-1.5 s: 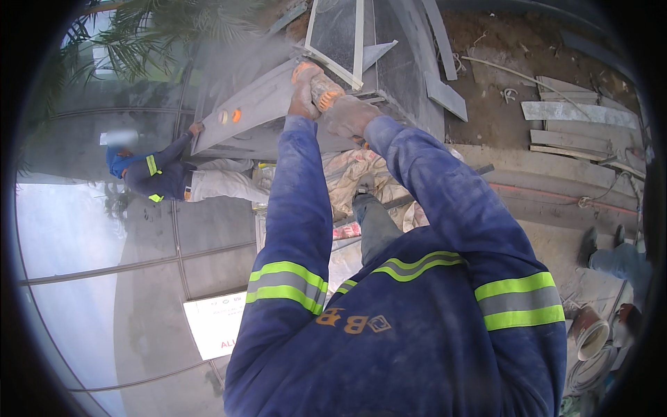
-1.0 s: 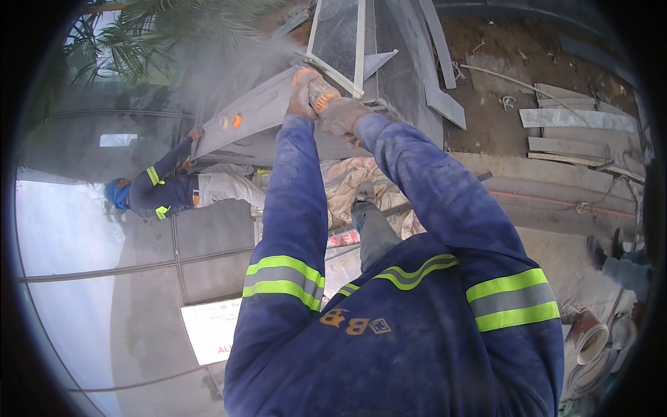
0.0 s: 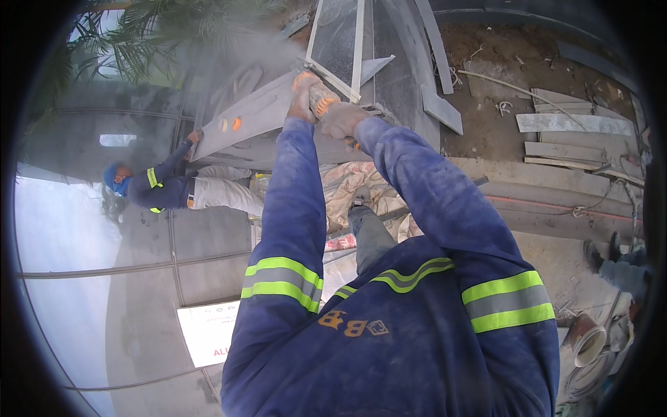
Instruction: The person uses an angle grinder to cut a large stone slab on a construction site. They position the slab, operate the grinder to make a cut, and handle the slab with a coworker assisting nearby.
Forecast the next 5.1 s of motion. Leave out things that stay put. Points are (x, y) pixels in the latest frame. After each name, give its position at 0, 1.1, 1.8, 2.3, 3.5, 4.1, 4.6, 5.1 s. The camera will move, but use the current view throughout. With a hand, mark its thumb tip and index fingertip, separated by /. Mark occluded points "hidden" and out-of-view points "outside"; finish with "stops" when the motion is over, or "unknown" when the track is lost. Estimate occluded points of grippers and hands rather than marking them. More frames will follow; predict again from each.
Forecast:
orange and gray angle grinder: (318, 95) (323, 95) (327, 103) (326, 103) (329, 106) (331, 106) (325, 101) (331, 108)
left hand: (315, 78)/(317, 80) (318, 79)/(320, 81) (320, 84)/(323, 85) (320, 85)/(324, 86) (324, 84)/(326, 87) (325, 86)/(327, 86) (323, 82)/(324, 83) (328, 87)/(330, 88)
right hand: (329, 134)/(334, 136) (332, 137)/(337, 135) (343, 143)/(346, 138) (347, 146)/(348, 139) (344, 147)/(346, 141) (347, 149)/(348, 140) (337, 143)/(342, 142) (350, 152)/(350, 146)

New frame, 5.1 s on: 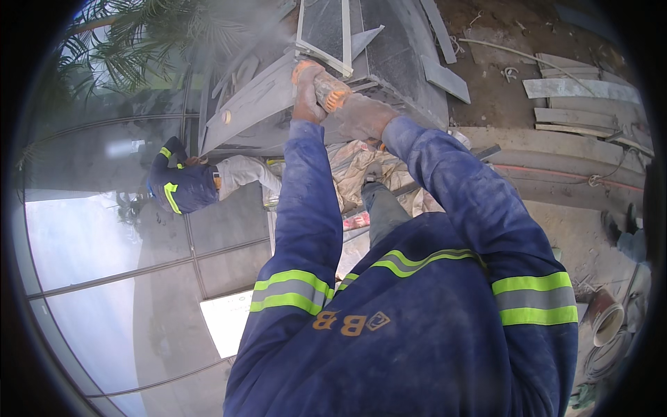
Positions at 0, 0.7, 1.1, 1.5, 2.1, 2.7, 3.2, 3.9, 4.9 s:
orange and gray angle grinder: (325, 88) (321, 83) (329, 91) (326, 86) (332, 88) (327, 86) (331, 89) (331, 90) (338, 96)
left hand: (319, 67)/(322, 68) (315, 64)/(320, 66) (321, 70)/(323, 71) (317, 68)/(321, 69) (324, 76)/(333, 76) (318, 72)/(327, 73) (321, 75)/(330, 75) (322, 75)/(332, 75) (327, 80)/(337, 80)
right hand: (348, 128)/(349, 122) (339, 121)/(342, 117) (347, 129)/(349, 120) (349, 124)/(352, 118) (346, 133)/(367, 114) (335, 128)/(355, 111) (348, 130)/(353, 120) (342, 136)/(360, 116) (354, 143)/(366, 126)

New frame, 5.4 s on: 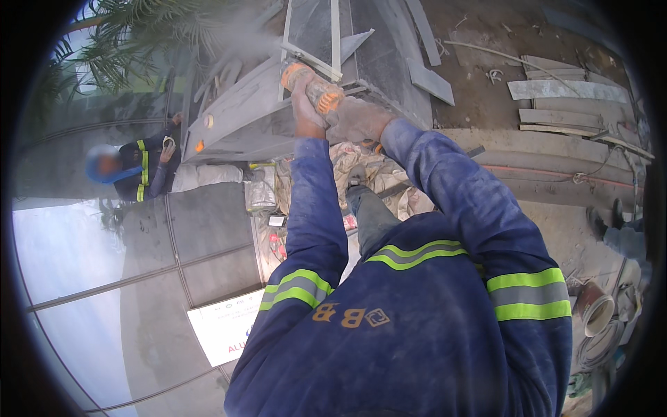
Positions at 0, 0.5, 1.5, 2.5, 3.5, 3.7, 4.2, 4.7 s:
orange and gray angle grinder: (318, 91) (327, 102) (325, 102) (323, 94) (328, 101) (336, 107) (336, 108) (322, 93)
left hand: (307, 74)/(316, 74) (314, 85)/(324, 84) (314, 85)/(324, 87) (312, 80)/(321, 79) (315, 84)/(326, 83) (322, 89)/(333, 90) (322, 91)/(331, 89) (312, 77)/(321, 77)
right hand: (328, 138)/(347, 126) (351, 146)/(352, 136) (337, 156)/(355, 132) (337, 145)/(352, 129) (344, 150)/(358, 133) (356, 162)/(368, 137) (359, 159)/(365, 144) (337, 145)/(351, 133)

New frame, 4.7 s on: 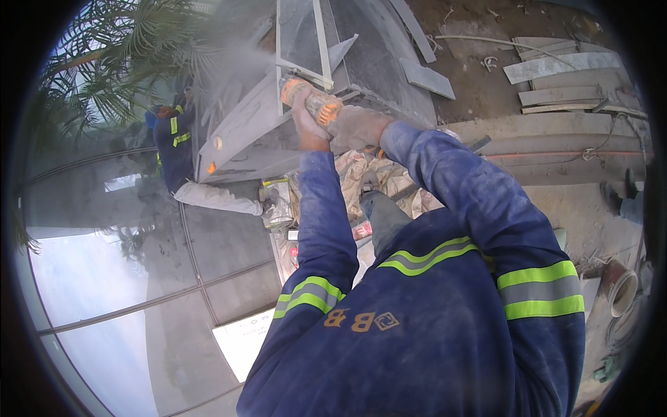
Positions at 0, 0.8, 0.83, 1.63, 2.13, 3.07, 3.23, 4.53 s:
orange and gray angle grinder: (317, 102) (335, 122) (335, 122) (322, 105) (334, 116) (328, 112) (324, 102) (325, 106)
left hand: (305, 89)/(315, 88) (321, 106)/(332, 107) (321, 107)/(332, 108) (311, 92)/(322, 93) (323, 101)/(335, 102) (317, 98)/(325, 98) (313, 91)/(318, 90) (317, 94)/(326, 94)
right hand: (337, 150)/(350, 137) (368, 171)/(370, 157) (369, 171)/(370, 159) (350, 146)/(354, 138) (361, 165)/(380, 142) (353, 156)/(361, 139) (342, 147)/(348, 139) (348, 151)/(364, 136)

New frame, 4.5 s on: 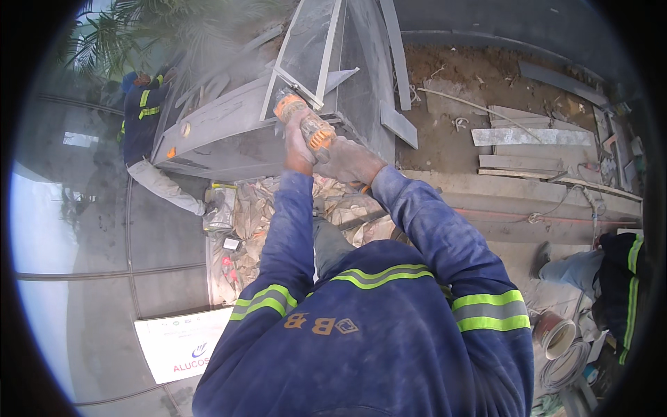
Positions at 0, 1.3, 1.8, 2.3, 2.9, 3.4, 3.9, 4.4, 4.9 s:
orange and gray angle grinder: (308, 123) (312, 130) (311, 127) (314, 132) stops
left hand: (304, 110)/(311, 113) (307, 113)/(312, 115) (305, 111)/(312, 114) (308, 116)/(316, 118) stops
right hand: (319, 169)/(336, 160) (329, 175)/(332, 167) (317, 178)/(334, 160) (333, 178)/(339, 164) (334, 181)/(339, 168) (335, 180)/(338, 169) (331, 177)/(336, 164) (337, 186)/(350, 169) (329, 184)/(343, 164)

